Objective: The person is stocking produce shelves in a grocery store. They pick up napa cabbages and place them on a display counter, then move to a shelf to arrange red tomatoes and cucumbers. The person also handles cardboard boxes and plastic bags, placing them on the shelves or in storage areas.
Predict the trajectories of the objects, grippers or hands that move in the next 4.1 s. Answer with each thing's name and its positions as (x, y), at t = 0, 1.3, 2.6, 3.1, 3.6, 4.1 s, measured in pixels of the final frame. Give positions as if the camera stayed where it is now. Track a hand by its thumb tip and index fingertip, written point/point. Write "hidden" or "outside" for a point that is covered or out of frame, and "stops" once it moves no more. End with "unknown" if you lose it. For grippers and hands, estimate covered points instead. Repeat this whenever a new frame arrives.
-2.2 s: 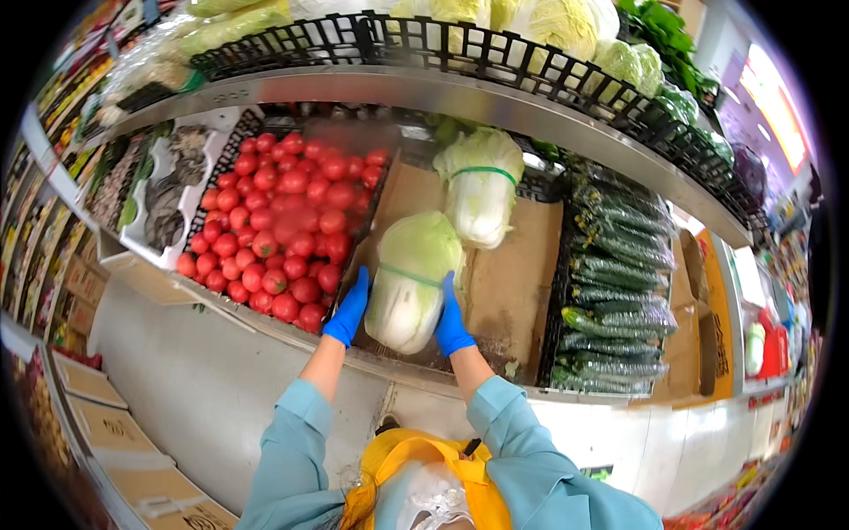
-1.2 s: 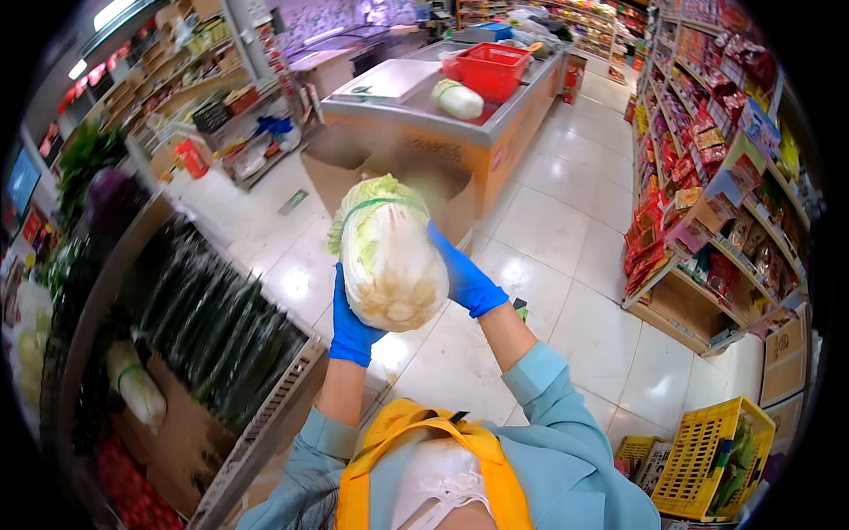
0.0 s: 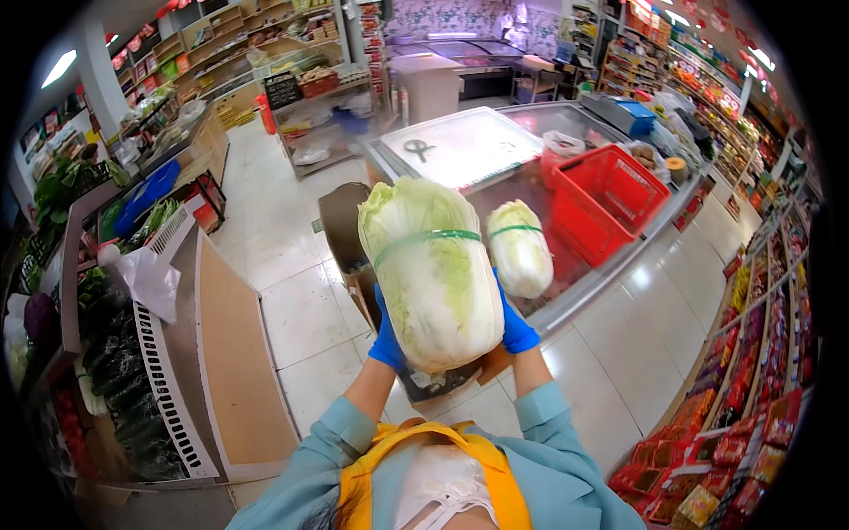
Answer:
napa cabbage with green band: (431, 274) (463, 196) (460, 208) (460, 208) (460, 208) hidden
left hand: (387, 281)/(418, 273) (455, 196)/(459, 196) (235, 357)/(232, 345) (180, 527)/(178, 524) (100, 479)/(103, 475) (100, 379)/(110, 375)
right hand: (481, 281)/(469, 264) (501, 221)/(494, 223) (251, 319)/(229, 324) (120, 493)/(120, 502) (86, 425)/(88, 416) (92, 379)/(103, 373)

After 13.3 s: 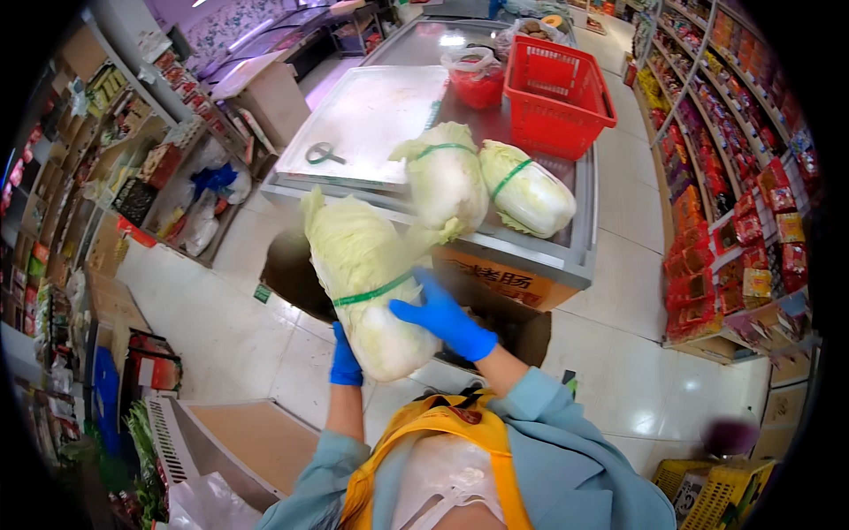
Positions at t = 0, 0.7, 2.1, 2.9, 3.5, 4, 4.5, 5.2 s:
napa cabbage with green band: (371, 288) (384, 309) (366, 302) (374, 308) (361, 247) (354, 212) (352, 129) (381, 140)
right hand: (395, 306)/(399, 273) (410, 281)/(419, 269) (394, 342)/(406, 290) (419, 343)/(414, 316) (455, 331)/(454, 296) (402, 222)/(381, 227) (383, 147)/(388, 146) (400, 249)/(397, 249)

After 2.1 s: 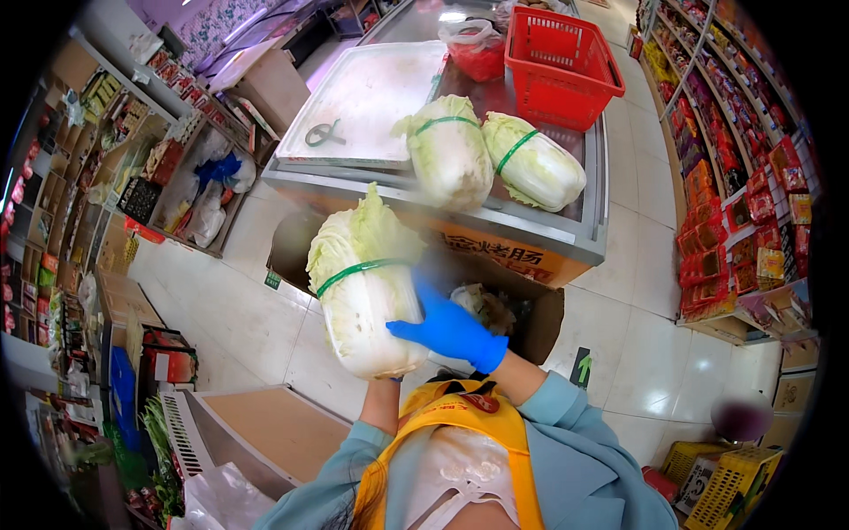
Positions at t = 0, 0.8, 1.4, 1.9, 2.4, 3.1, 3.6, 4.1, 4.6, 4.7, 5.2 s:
napa cabbage with green band: (367, 285) (375, 291) (361, 228) (354, 192) (349, 108) (380, 118) stops
right hand: (398, 325)/(411, 270) (424, 326)/(418, 298) (463, 312)/(462, 274) (404, 200)/(384, 206) (383, 125)/(388, 123) (405, 228)/(402, 228) (464, 271)/(464, 259) (439, 528)/(425, 523) outside outside outside

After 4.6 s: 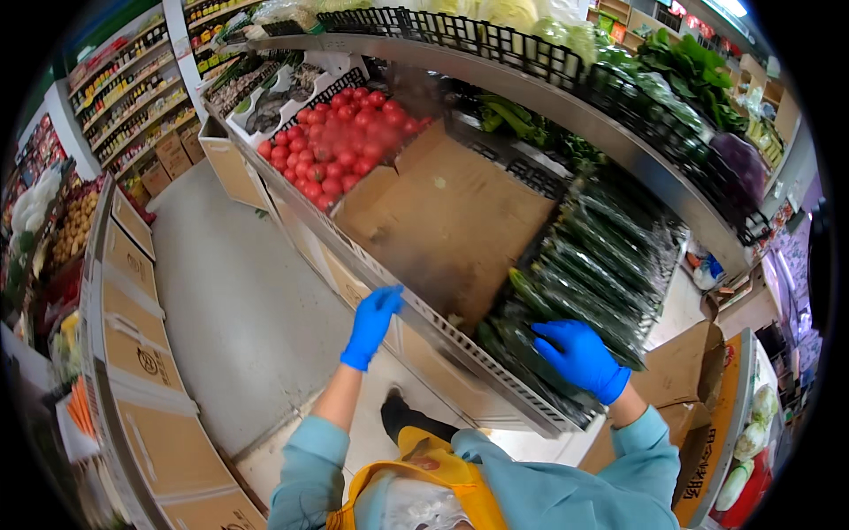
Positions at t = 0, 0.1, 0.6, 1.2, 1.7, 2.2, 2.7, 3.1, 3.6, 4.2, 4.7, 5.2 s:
flattened cardboard sheet with maroon printed side: (444, 223) (444, 223) (442, 232) (441, 220) (450, 230) (456, 235) (451, 225) (472, 218) (488, 247) (493, 236) (466, 216) (471, 220)
left hand: (395, 300)/(399, 293) (368, 247)/(365, 239) (347, 211)/(348, 203) (363, 180)/(371, 172) (375, 191)/(386, 189) (395, 201)/(399, 197) (417, 191)/(423, 184) (472, 233)/(476, 216) (445, 251)/(447, 257) (458, 221)/(463, 230) (429, 204)/(436, 214) (409, 207)/(427, 196)
right hand: (542, 345)/(539, 332) (505, 295)/(504, 283) (403, 168)/(397, 158) (427, 175)/(419, 166) (444, 184)/(439, 172) (444, 277)/(454, 275) (344, 227)/(385, 209) (384, 264)/(426, 249) (459, 317)/(483, 305) (415, 268)/(431, 257) (468, 255)/(485, 219) (468, 257)/(460, 235)

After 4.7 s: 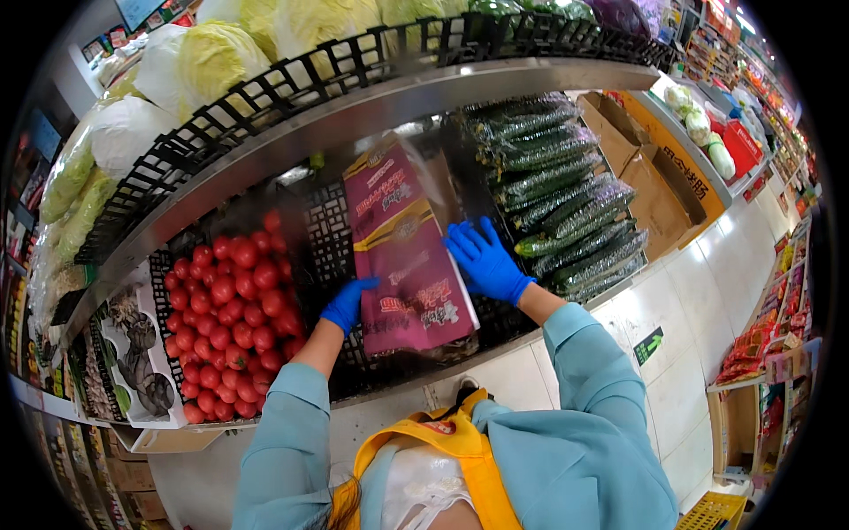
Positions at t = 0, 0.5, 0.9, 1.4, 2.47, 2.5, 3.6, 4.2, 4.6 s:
flattened cardboard sheet with maroon printed side: (405, 252) (403, 249) (414, 265) (390, 201) (577, 232) (604, 240) (726, 200) (686, 165) (667, 115)
left hand: (380, 284)/(389, 282) (363, 305)/(356, 278) (375, 317)/(399, 300) (354, 244)/(355, 242) (541, 254)/(518, 238) (562, 264)/(541, 248) (721, 228)/(709, 214) (685, 194)/(673, 184) (657, 142)/(649, 134)
right hand: (464, 280)/(447, 241) (455, 278)/(431, 273) (446, 297)/(432, 285) (470, 263)/(470, 209) (607, 270)/(628, 244) (626, 279)/(645, 257) (730, 225)/(739, 221) (696, 187)/(701, 176) (673, 132)/(679, 121)

